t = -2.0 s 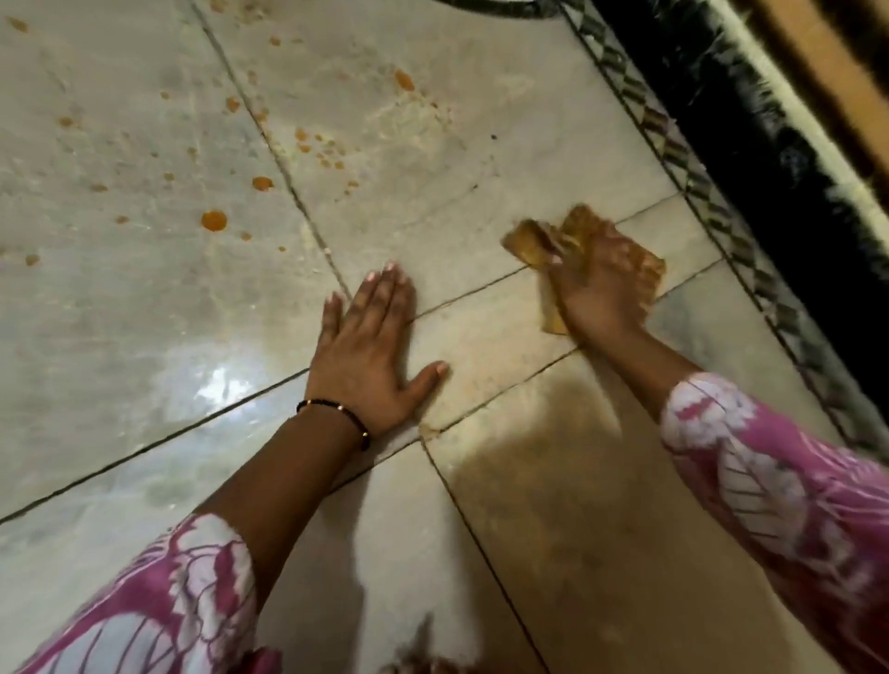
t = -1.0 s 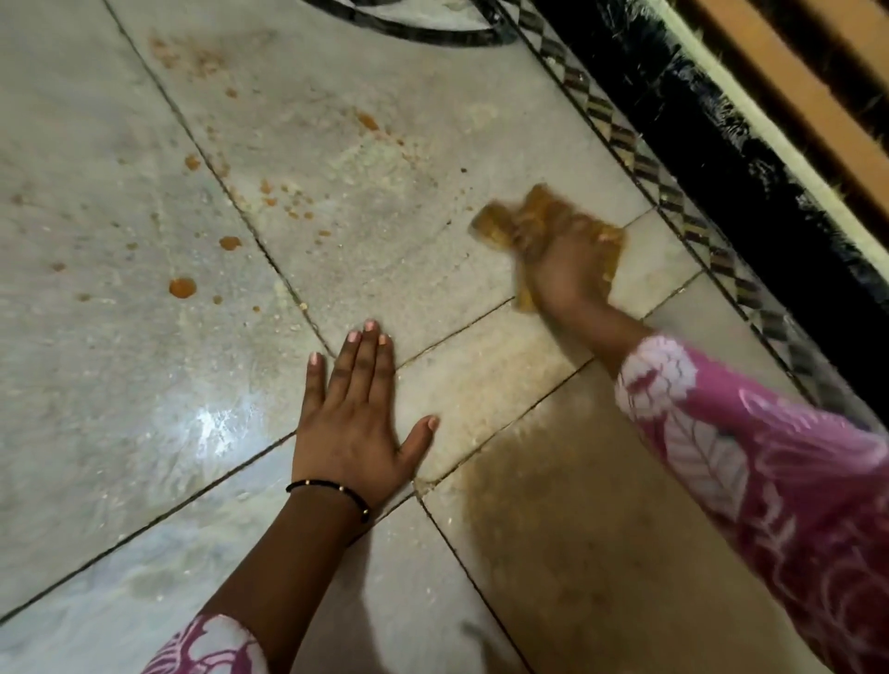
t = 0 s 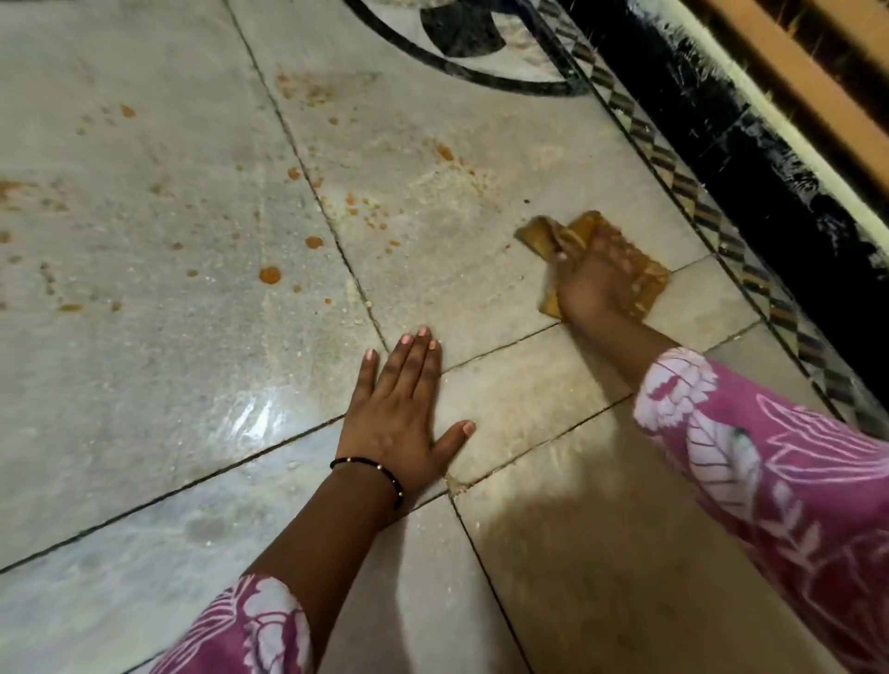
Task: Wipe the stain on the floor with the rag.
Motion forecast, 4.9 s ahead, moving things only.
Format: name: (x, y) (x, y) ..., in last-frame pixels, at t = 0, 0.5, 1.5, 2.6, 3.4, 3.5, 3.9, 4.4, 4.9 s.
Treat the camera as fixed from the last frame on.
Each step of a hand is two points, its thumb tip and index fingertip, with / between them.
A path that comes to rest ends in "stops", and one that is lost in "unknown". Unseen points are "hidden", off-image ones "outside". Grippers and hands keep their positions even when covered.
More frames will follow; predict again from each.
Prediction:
yellow-brown patterned rag: (597, 264) (577, 238) (512, 317) (331, 236) (335, 402) (305, 331) (360, 418) (276, 368) (248, 313)
left hand: (473, 414)/(436, 338) (335, 400)/(299, 332) (325, 401)/(288, 314) (184, 443)/(181, 353) (181, 437)/(177, 350) (181, 435)/(177, 348) (180, 436)/(174, 347) (181, 438)/(150, 340) (162, 448)/(144, 338)
right hand: (559, 250)/(602, 226) (547, 231)/(574, 200) (490, 320)/(491, 273) (268, 238)/(282, 190) (275, 452)/(273, 386) (250, 360)/(241, 297) (306, 472)/(301, 397) (238, 440)/(201, 374) (207, 362)/(179, 301)

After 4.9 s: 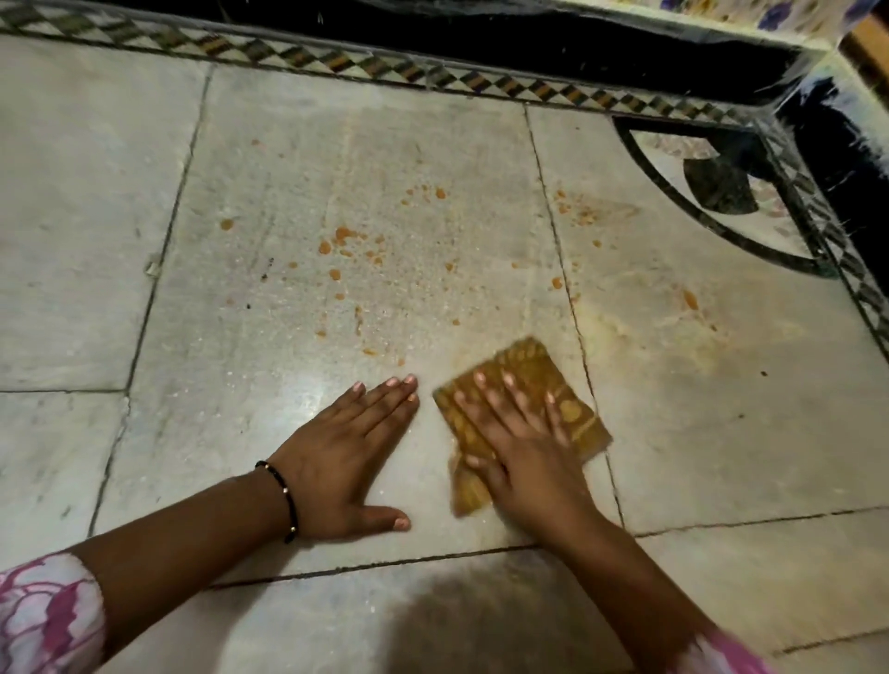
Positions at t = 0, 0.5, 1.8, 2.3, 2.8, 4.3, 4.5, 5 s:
yellow-brown patterned rag: (520, 417) (439, 369) (547, 328) (501, 333) (460, 354) (547, 458) (444, 515) (346, 355)
left hand: (416, 515)/(410, 398) (346, 468)/(316, 364) (345, 470)/(315, 364) (346, 468)/(318, 361) (344, 465)/(315, 361) (264, 400)/(233, 319) (266, 397)/(233, 323) (188, 394)/(186, 339)
right hand: (468, 446)/(462, 383) (381, 389)/(372, 328) (499, 321)/(508, 286) (464, 339)/(488, 287) (432, 365)/(449, 313) (514, 492)/(560, 434) (402, 557)/(439, 506) (419, 332)/(400, 319)

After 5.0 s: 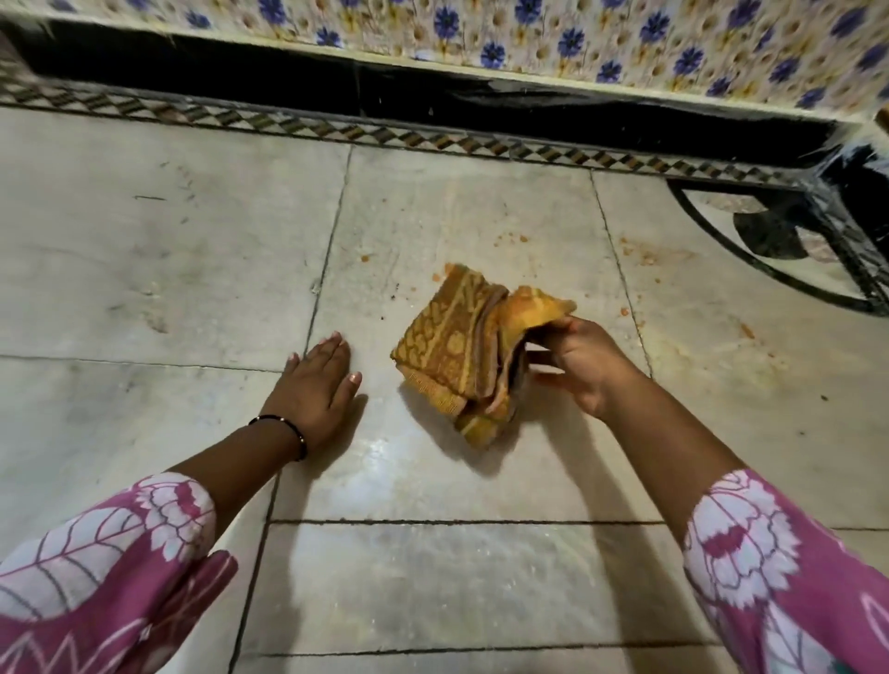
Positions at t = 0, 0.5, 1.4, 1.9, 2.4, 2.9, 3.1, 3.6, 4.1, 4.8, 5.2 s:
yellow-brown patterned rag: (472, 350) (467, 361) (420, 344) (404, 338) (416, 344) (380, 349) (377, 341) (432, 381) (418, 355) (487, 280) (466, 339)
left hand: (353, 375)/(342, 339) (341, 388)/(313, 336) (340, 389)/(314, 340) (343, 387)/(316, 340) (343, 387)/(316, 341) (340, 394)/(318, 339) (340, 391)/(318, 338) stops
right hand: (530, 333)/(514, 325) (457, 355)/(484, 384) (507, 342)/(498, 328) (463, 387)/(461, 387) (357, 333)/(369, 316) (345, 294)/(345, 289) (416, 440)/(406, 356) (487, 381)/(476, 377) (412, 378)/(413, 328) (473, 286)/(486, 257) (460, 355)/(456, 314)

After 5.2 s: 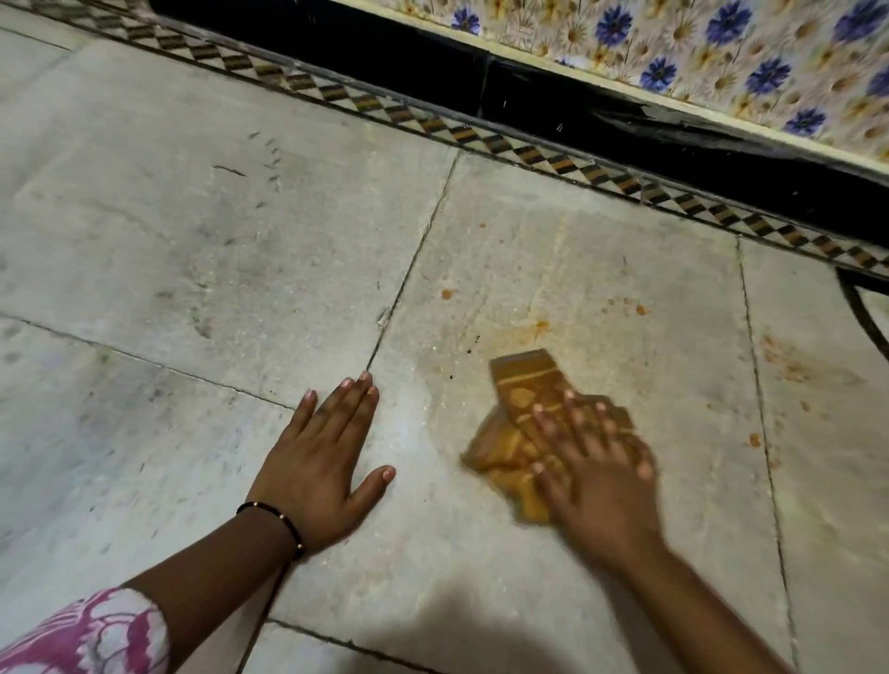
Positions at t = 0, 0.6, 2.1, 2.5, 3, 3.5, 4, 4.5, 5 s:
yellow-brown patterned rag: (550, 438) (613, 417) (488, 338) (482, 293) (528, 237) (528, 307) (539, 264) (576, 259) (626, 326)
left hand: (389, 460)/(370, 390) (422, 395)/(389, 339) (429, 399)/(395, 346) (427, 395)/(394, 339) (426, 391)/(391, 343) (480, 314)/(433, 254) stops
right hand: (538, 460)/(544, 400) (578, 436)/(601, 372) (458, 361)/(444, 326) (460, 302)/(451, 262) (503, 235)/(515, 201) (510, 326)/(491, 291) (519, 272)/(508, 238) (554, 262)/(569, 227) (601, 330)/(598, 287)

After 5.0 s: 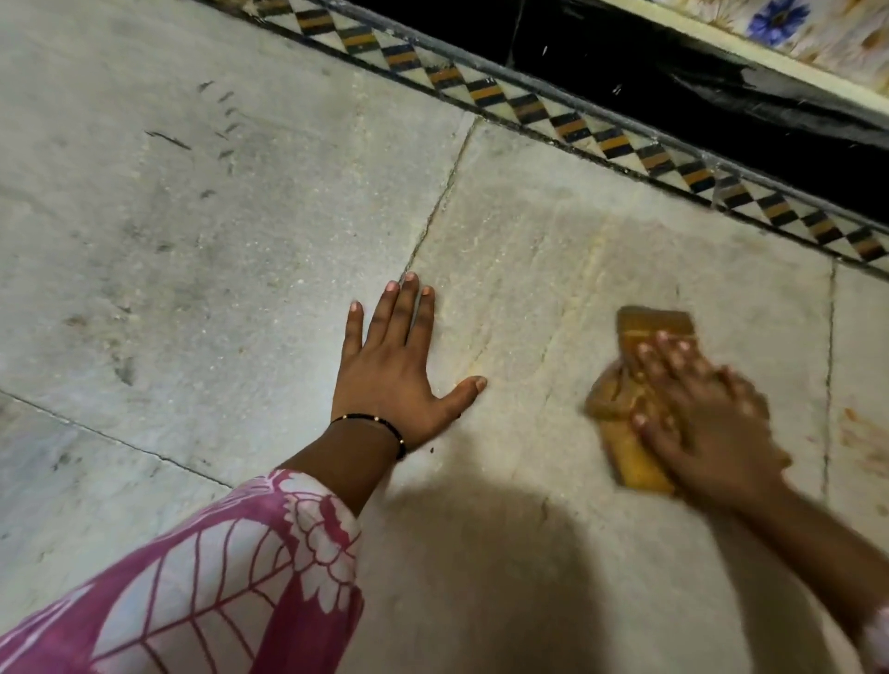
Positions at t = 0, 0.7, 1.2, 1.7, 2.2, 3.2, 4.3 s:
yellow-brown patterned rag: (667, 403) (681, 364) (791, 504) (840, 551) (867, 567) outside outside
left hand: (478, 367)/(423, 277) (478, 374)/(427, 284) (564, 430)/(547, 357) (607, 510)/(597, 417) (606, 511)/(594, 416) outside/(791, 569) outside/(808, 572)
right hand: (633, 405)/(637, 338) (638, 354)/(671, 303) (743, 484)/(778, 434) (790, 523)/(837, 474) (809, 539)/(838, 485) outside outside

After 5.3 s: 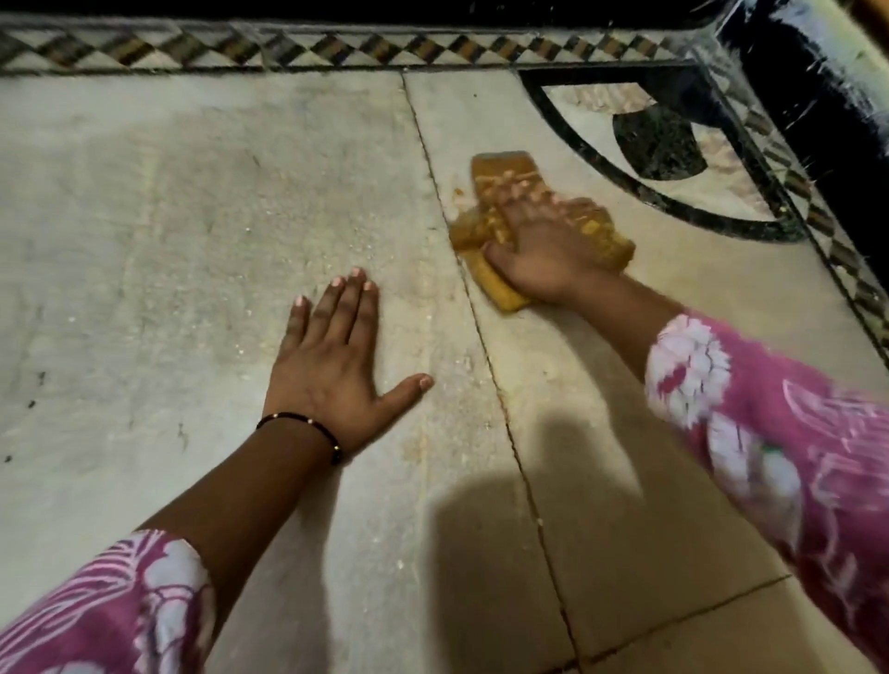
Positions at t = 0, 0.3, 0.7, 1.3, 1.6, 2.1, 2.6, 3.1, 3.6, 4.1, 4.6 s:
yellow-brown patterned rag: (528, 231) (605, 244) (520, 257) (572, 222) (437, 193) (472, 230) (573, 301) (697, 324) (657, 383) (642, 439) (558, 475)
left hand: (429, 365)/(368, 272) (424, 357)/(361, 268) (424, 358)/(365, 275) (421, 356)/(361, 267) (422, 361)/(364, 280) (423, 363)/(366, 280) (427, 362)/(369, 277) (433, 397)/(378, 320) stops
right hand: (485, 240)/(504, 184) (563, 241)/(581, 190) (487, 276)/(485, 215) (527, 220)/(552, 177) (398, 205)/(407, 144) (428, 246)/(456, 180) (527, 303)/(565, 244) (647, 307)/(704, 274) (623, 397)/(625, 324) (620, 465)/(602, 389) (533, 519)/(508, 437)

